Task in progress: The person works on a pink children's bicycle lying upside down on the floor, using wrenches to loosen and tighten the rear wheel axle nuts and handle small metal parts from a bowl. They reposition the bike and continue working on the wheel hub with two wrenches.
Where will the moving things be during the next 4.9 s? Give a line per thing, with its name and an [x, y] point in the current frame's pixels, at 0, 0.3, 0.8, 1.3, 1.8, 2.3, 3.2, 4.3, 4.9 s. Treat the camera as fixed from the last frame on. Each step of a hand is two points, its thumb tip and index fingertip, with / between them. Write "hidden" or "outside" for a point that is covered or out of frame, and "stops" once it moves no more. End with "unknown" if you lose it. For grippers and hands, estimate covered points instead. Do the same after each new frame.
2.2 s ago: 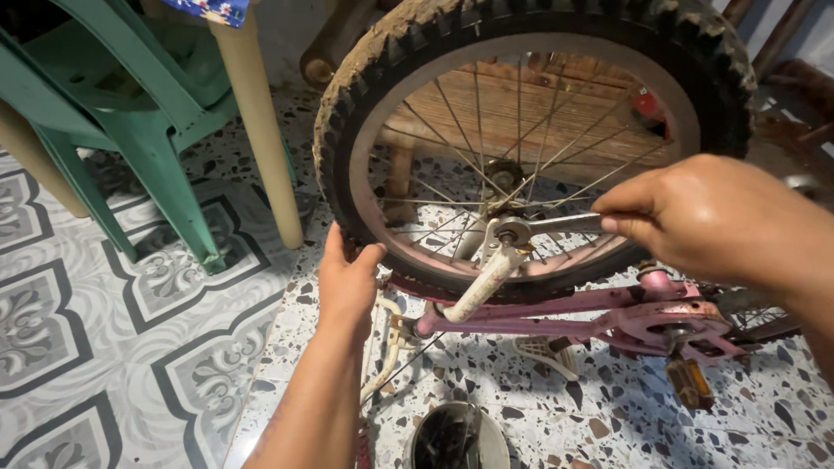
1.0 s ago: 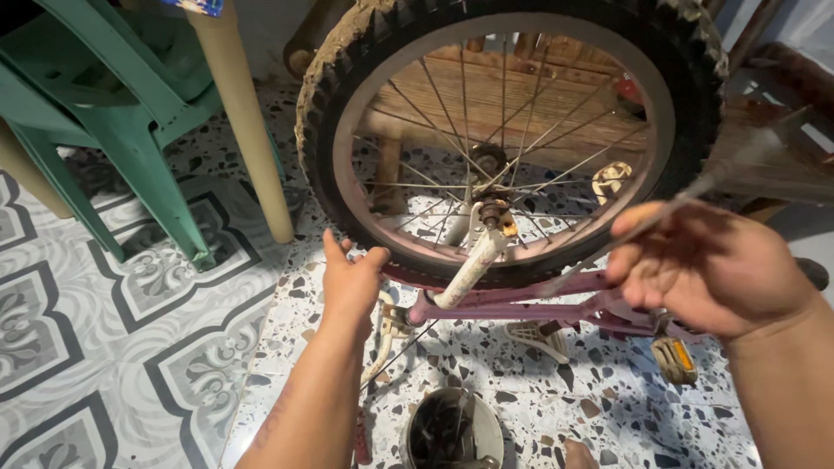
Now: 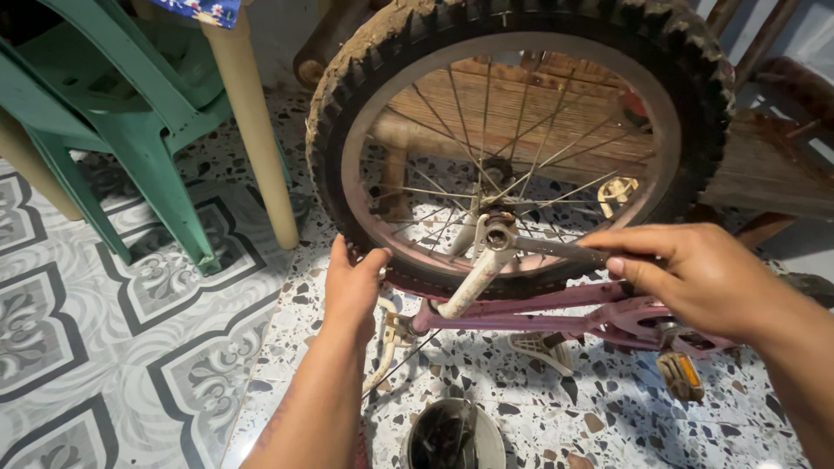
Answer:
silver combination wrench: [586, 254] [586, 236] [564, 240] [557, 249] [557, 255] [596, 227] [597, 229] [594, 252] [609, 210]
left hand: [383, 252]/[366, 226] [382, 252]/[366, 222] [380, 257]/[369, 228] [388, 260]/[384, 244] [377, 249]/[371, 239] [366, 235]/[353, 223] [365, 236]/[352, 225] [361, 230]/[345, 214] [473, 274]/[447, 231]
right hand: [603, 266]/[585, 240] [598, 245]/[585, 227] [587, 251]/[574, 234] [573, 263]/[565, 246] [571, 269]/[568, 255] [614, 238]/[628, 235] [604, 233]/[642, 237] [618, 270]/[618, 261] [636, 219]/[673, 200]

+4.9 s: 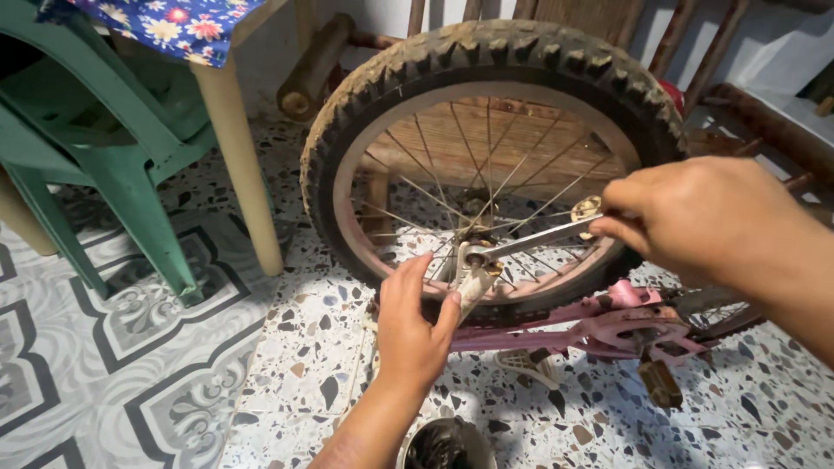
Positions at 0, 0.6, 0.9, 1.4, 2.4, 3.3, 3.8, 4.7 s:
silver combination wrench: [573, 228] [568, 232] [562, 229] [563, 227] [561, 253] [586, 200] [568, 183] [586, 189]
left hand: [452, 293]/[426, 253] [457, 291]/[438, 244] [464, 303]/[434, 245] [473, 300]/[441, 253] stops
right hand: [597, 235]/[629, 217] [586, 242]/[616, 226] [583, 233]/[593, 221] [584, 231]/[593, 219] [578, 266]/[589, 252] [621, 185]/[647, 155] [594, 164]/[616, 120] [733, 52]/[688, 86]

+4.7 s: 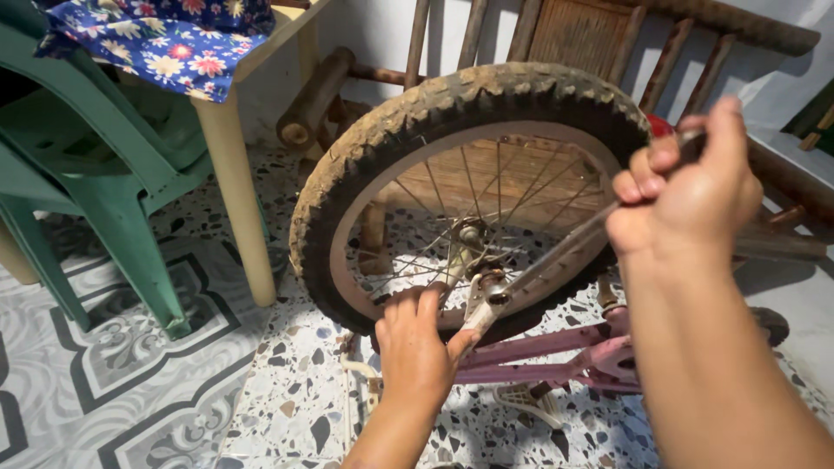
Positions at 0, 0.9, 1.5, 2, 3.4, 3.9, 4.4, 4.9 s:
silver combination wrench: [593, 225] [591, 264] [614, 244] [543, 194] [553, 214] [484, 232] [388, 297] [606, 281]
left hand: [475, 336]/[437, 291] [477, 335]/[441, 288] [476, 337]/[440, 289] [475, 337]/[438, 291] [472, 329]/[435, 284] [472, 324]/[437, 281] [476, 329]/[445, 286] [476, 319]/[440, 266]
right hand: [740, 97]/[696, 127] [697, 180]/[687, 182] [766, 157]/[770, 156] [625, 40]/[654, 19] [639, 152]/[559, 211] [456, 194]/[445, 226] [315, 325]/[349, 306] [680, 188]/[626, 219]

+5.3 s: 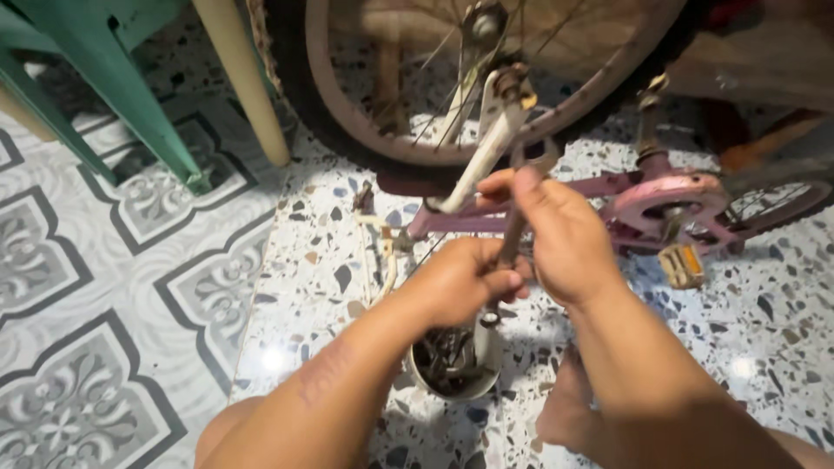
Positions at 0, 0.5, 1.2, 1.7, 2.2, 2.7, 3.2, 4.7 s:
silver combination wrench: [513, 232] [473, 211] [488, 218] [472, 216] [485, 219] [482, 220] [475, 208] [444, 224]
larger silver combination wrench: hidden hidden hidden [545, 351] [589, 302] [538, 227] [560, 258] [473, 326]
left hand: [521, 278]/[527, 278] [481, 253]/[486, 256] [489, 260]/[494, 259] [479, 252]/[484, 250] [495, 253]/[506, 255] [493, 251]/[507, 255] [482, 246]/[490, 252] [446, 255]/[444, 257]
right hand: [529, 180]/[490, 191] [459, 342]/[458, 337] [469, 364]/[468, 352] [585, 346]/[591, 350] [554, 334]/[537, 323] [517, 256]/[509, 240] [538, 279]/[535, 262] [484, 374]/[483, 375]

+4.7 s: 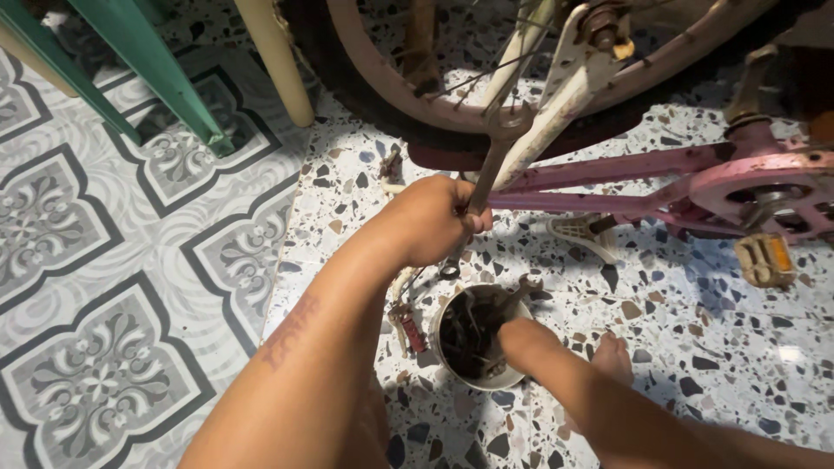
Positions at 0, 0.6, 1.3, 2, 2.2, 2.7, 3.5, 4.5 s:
silver combination wrench: [481, 190] [480, 203] [539, 198] [533, 219] [534, 217] [514, 168] [487, 110] [475, 108]
metal socket wrench: hidden hidden [584, 234] [541, 245] [542, 245] [650, 170] [654, 88] outside
left hand: [481, 226]/[479, 229] [483, 234]/[480, 238] [541, 224]/[548, 237] [543, 220]/[565, 229] [551, 223]/[572, 224] [523, 197]/[542, 199] [495, 132]/[515, 135] [486, 128]/[508, 137]
right hand: [510, 353]/[509, 354] [487, 384]/[490, 378] [630, 217]/[630, 195] [573, 199]/[584, 170] [567, 219]/[568, 196] [647, 129]/[633, 118] [609, 93]/[611, 86] outside

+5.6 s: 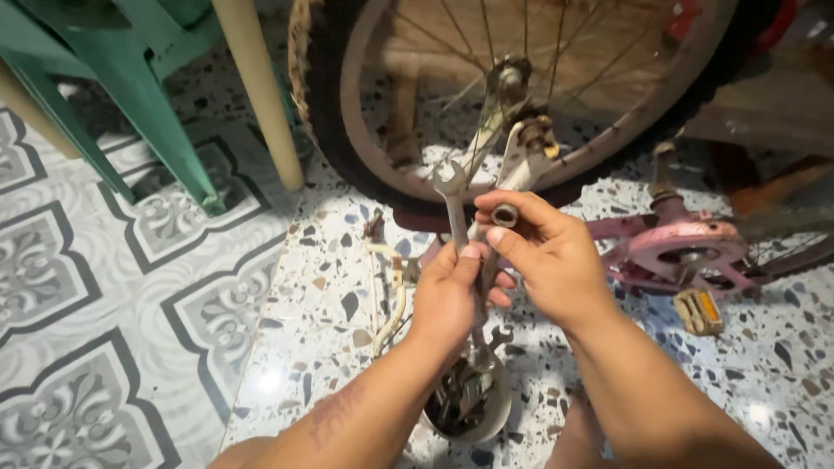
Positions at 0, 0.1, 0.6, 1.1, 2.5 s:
silver combination wrench: [463, 254] [465, 257] [506, 261] [623, 170] [682, 100]
metal socket wrench: [490, 267] [487, 270] [513, 281] hidden [481, 188]
left hand: [473, 248]/[495, 251] [474, 250]/[496, 255] [505, 257]/[528, 271] [564, 296]/[561, 288] [496, 202]/[512, 196]
right hand: [493, 233]/[480, 207] [490, 234]/[481, 207] [527, 247]/[498, 239] [665, 125]/[642, 128] [581, 140]/[582, 127]

